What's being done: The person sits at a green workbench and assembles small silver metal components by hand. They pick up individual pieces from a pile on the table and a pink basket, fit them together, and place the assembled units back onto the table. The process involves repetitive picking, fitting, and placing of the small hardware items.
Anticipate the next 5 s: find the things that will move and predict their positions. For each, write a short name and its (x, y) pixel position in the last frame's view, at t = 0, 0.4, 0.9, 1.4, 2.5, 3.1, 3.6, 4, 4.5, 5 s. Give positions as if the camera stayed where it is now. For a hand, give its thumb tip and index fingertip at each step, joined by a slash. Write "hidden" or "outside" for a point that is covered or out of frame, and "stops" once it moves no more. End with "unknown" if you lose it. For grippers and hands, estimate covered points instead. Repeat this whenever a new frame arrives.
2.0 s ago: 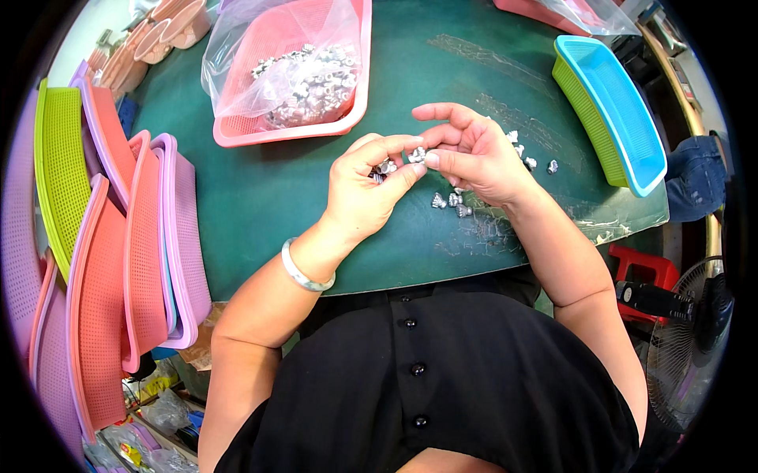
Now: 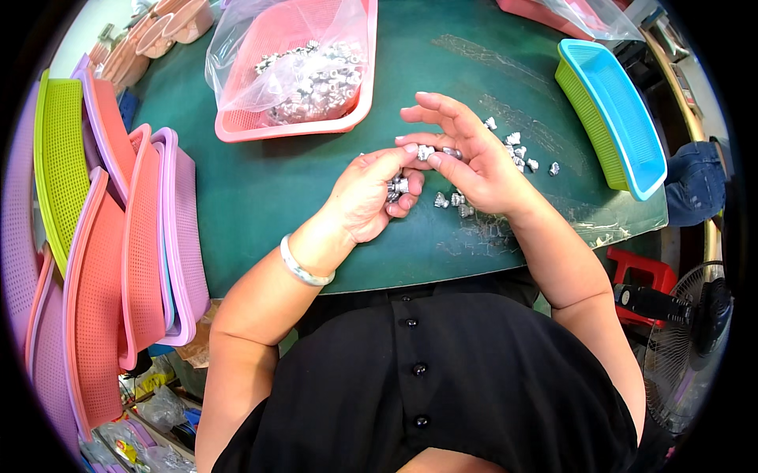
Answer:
handful of small silver metal parts: (397, 187) (402, 185) (405, 192) (396, 185) (382, 175) hidden hidden hidden hidden hidden
handful of small silver metal parts: (515, 153) (515, 153) (515, 153) (515, 153) (515, 153) (487, 184) (463, 164) (463, 148) (461, 146) (460, 138)
small silver metal part: hidden (443, 164) (435, 163) (422, 149) hidden hidden hidden hidden hidden hidden
left hand: (410, 144)/(423, 163) (415, 149)/(431, 163) (422, 159)/(430, 171) (410, 144)/(419, 158) (391, 138)/(401, 161) outside (288, 14)/(288, 10) (314, 100)/(310, 93) (450, 174)/(431, 153) (443, 151)/(434, 126)
right hand: (435, 159)/(421, 97) (437, 174)/(424, 90) (429, 175)/(420, 97) (432, 156)/(429, 94) (482, 125)/(478, 88) (462, 210)/(458, 145) (448, 163)/(448, 144) (453, 133)/(451, 126) (443, 90)/(437, 94) (456, 91)/(435, 99)

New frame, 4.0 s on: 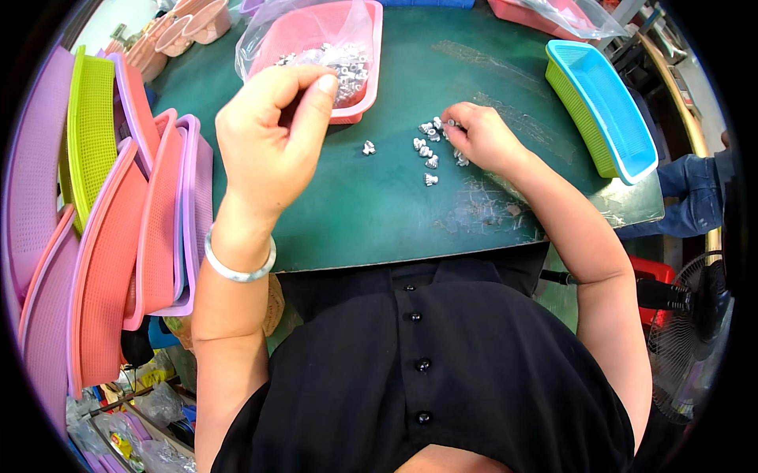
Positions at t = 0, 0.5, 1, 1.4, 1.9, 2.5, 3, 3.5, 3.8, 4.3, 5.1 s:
handful of small silver metal parts: (455, 132) (449, 123) (448, 119) (435, 137) (435, 129) (442, 124) (442, 123) (442, 121) (443, 121) (444, 121) (448, 116)
left hand: (329, 83)/(327, 78) (445, 158)/(428, 139) (439, 139)/(430, 116) (414, 124)/(410, 110) (419, 135)/(421, 123) (413, 142)/(406, 110) (413, 141)/(410, 124) (401, 130)/(405, 119) (416, 147)/(418, 124) (418, 151)/(420, 134) (418, 151)/(411, 115)
right hand: (449, 126)/(447, 120) (438, 85)/(433, 90) (450, 87)/(431, 94) (419, 123)/(408, 108) (423, 151)/(403, 115) (423, 132)/(415, 126) (423, 132)/(418, 127) (429, 139)/(418, 118) (430, 141)/(420, 110) (433, 137)/(418, 109) (432, 136)/(426, 105)

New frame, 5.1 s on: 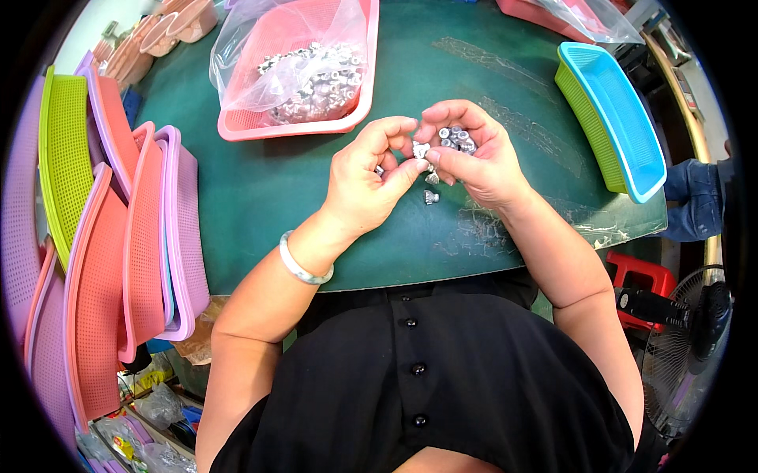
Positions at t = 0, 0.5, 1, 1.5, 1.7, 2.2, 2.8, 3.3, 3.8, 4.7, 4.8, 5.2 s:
handful of small silver metal parts: (456, 141) (455, 141) (445, 158) (453, 147) (452, 146) (452, 146) (454, 144) (455, 143) (456, 143) (453, 141) (454, 141) (443, 159)
left hand: (417, 167)/(410, 126) (409, 160)/(410, 126) (419, 163)/(426, 147) (402, 137)/(415, 130) (403, 137)/(416, 134) (403, 140)/(419, 138) (410, 147)/(416, 137) (409, 148)/(417, 138) (413, 152)/(416, 142) (405, 146)/(412, 140) (399, 144)/(408, 139) (425, 165)/(432, 142)
right hand: (434, 152)/(427, 116) (437, 155)/(426, 110) (427, 177)/(409, 123) (434, 155)/(421, 129) (431, 153)/(422, 131) (425, 151)/(421, 134) (429, 142)/(424, 134) (430, 140)/(424, 136) (430, 138)/(425, 137) (442, 156)/(425, 120) (441, 156)/(424, 118) (429, 170)/(412, 125)

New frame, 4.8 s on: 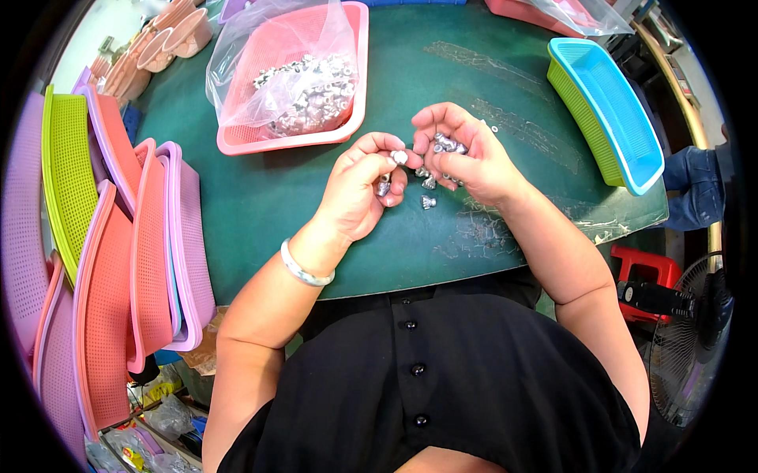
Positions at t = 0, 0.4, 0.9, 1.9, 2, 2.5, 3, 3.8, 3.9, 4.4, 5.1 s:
handful of small silver metal parts: (448, 145) (438, 164) (434, 165) (441, 156) (441, 155) (443, 153) (442, 154) (434, 23) outside (453, 90) (431, 162)
left hand: (394, 151)/(402, 145) (421, 171)/(427, 148) (411, 161)/(416, 153) (403, 154)/(409, 154) (404, 156)/(408, 155) (404, 158)/(410, 148) (404, 154)/(410, 152) (407, 156)/(415, 160) (406, 156)/(415, 159) (400, 152)/(408, 155) (408, 151)/(410, 154)
right hand: (436, 161)/(417, 124) (425, 175)/(406, 132) (420, 179)/(399, 148) (416, 162)/(404, 147) (417, 163)/(405, 146) (418, 167)/(407, 150) (416, 166)/(408, 151) (410, 2)/outside outside (434, 79)/(414, 52) (419, 171)/(388, 108)

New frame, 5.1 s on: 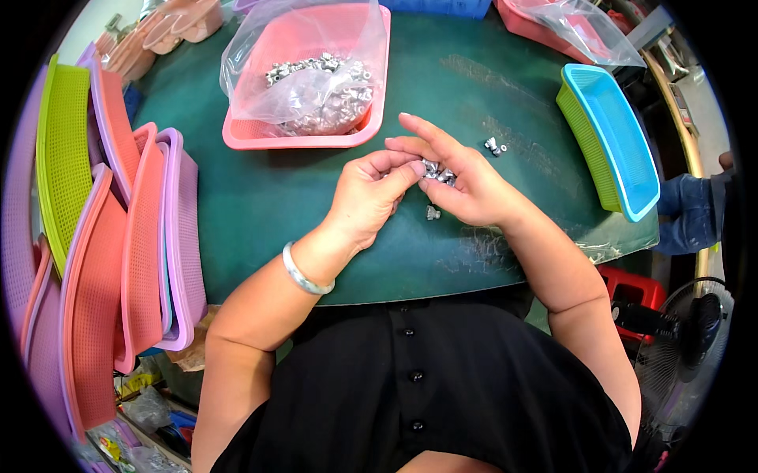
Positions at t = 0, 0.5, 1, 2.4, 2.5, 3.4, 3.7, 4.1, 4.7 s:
left hand: (420, 162)/(421, 165) (409, 156)/(407, 164) (407, 157)/(408, 166) (412, 186)/(423, 156) (415, 186)/(426, 159) (415, 158)/(416, 165) (414, 163)/(419, 165) (411, 163)/(422, 164) (407, 158)/(421, 159)
right hand: (429, 183)/(406, 117) (432, 178)/(410, 122) (435, 174)/(419, 132) (444, 174)/(417, 130) (444, 177)/(415, 131) (431, 177)/(418, 122) stops

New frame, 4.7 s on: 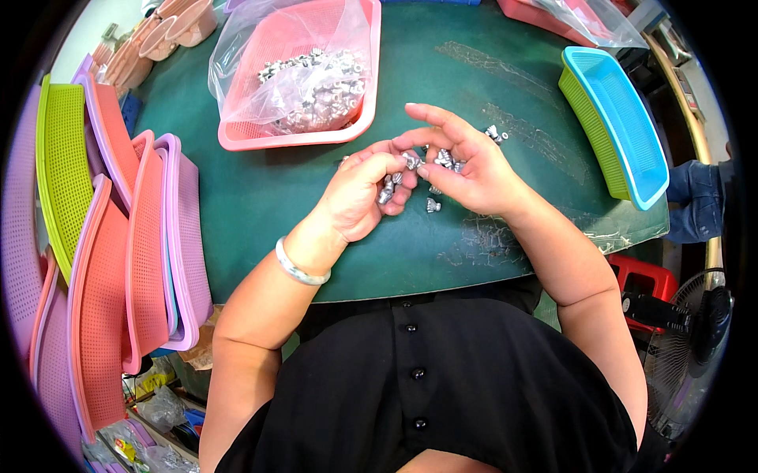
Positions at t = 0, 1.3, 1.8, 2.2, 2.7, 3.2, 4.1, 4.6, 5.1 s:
handful of small silver metal parts: (448, 160) (454, 160) (455, 159) (455, 178) (457, 164) (452, 156) stops
handful of small silver metal parts: (388, 188) (374, 165) (374, 168) (383, 186) (382, 185) (383, 184) (399, 190) (399, 190) (398, 184)
small silver metal part: hidden (418, 153) (419, 153) (410, 153) (403, 152) (406, 154) hidden hidden hidden
small silver metal part: hidden hidden hidden hidden (449, 155) (442, 154) (421, 159) (418, 158) hidden
left hand: (403, 151)/(418, 151) (412, 160)/(413, 141) (413, 163)/(415, 144) (398, 146)/(407, 151) (396, 147)/(402, 153) (395, 146)/(399, 153) (411, 158)/(417, 169) (411, 159)/(417, 166) (406, 153)/(414, 160)
right hand: (425, 168)/(411, 110) (425, 167)/(414, 113) (428, 165)/(415, 110) (427, 162)/(409, 121) (453, 165)/(418, 119) (443, 166)/(417, 116) (430, 174)/(411, 124) (431, 166)/(415, 122) (429, 172)/(413, 124)

